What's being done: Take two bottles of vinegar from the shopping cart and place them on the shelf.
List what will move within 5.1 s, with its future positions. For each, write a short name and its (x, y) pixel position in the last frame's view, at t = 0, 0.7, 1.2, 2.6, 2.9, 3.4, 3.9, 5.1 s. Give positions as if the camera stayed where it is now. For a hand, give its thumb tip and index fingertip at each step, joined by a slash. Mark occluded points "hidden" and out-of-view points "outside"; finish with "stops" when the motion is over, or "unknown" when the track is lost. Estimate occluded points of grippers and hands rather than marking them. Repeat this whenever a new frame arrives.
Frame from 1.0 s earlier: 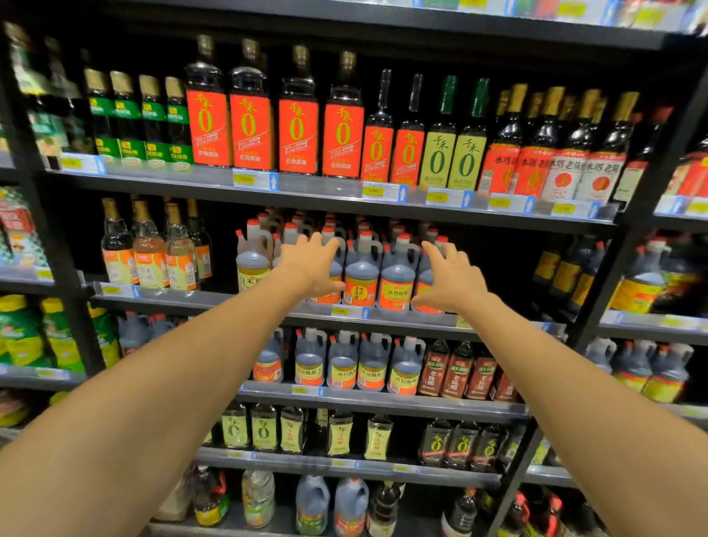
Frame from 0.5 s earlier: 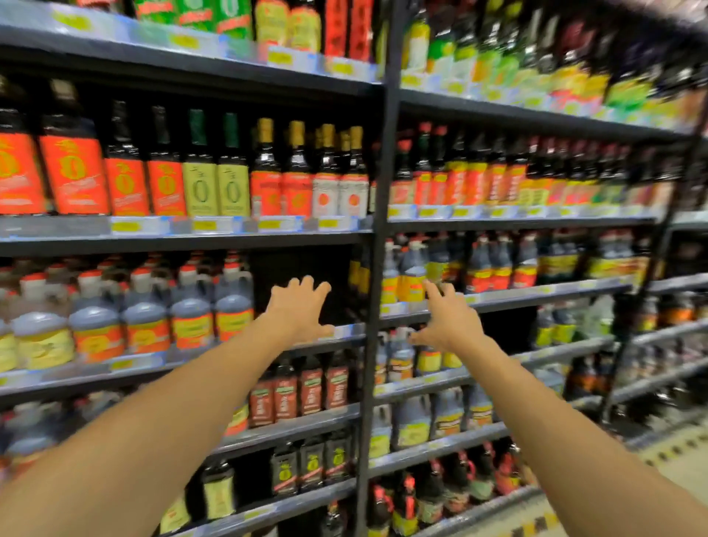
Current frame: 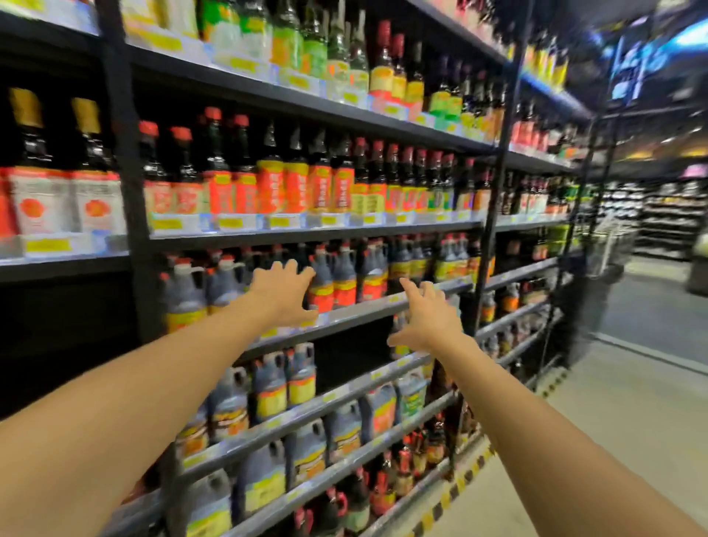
dark jug with red label and red cap: (372, 277) (372, 277) (372, 277) (378, 275) (379, 274) (391, 269) stops
left hand: (326, 309)/(314, 267) (401, 289)/(384, 266) (392, 277)/(366, 256) (372, 281)/(351, 265) (374, 281)/(353, 261) (342, 277)/(332, 271) (335, 289)/(305, 290) (346, 296)/(319, 279)
right hand: (390, 336)/(404, 277) (437, 299)/(438, 263) (416, 283)/(415, 254) (387, 277)/(388, 263) (388, 277)/(388, 262) (393, 269)/(393, 247) (349, 269)/(359, 262) (386, 280)/(381, 259)

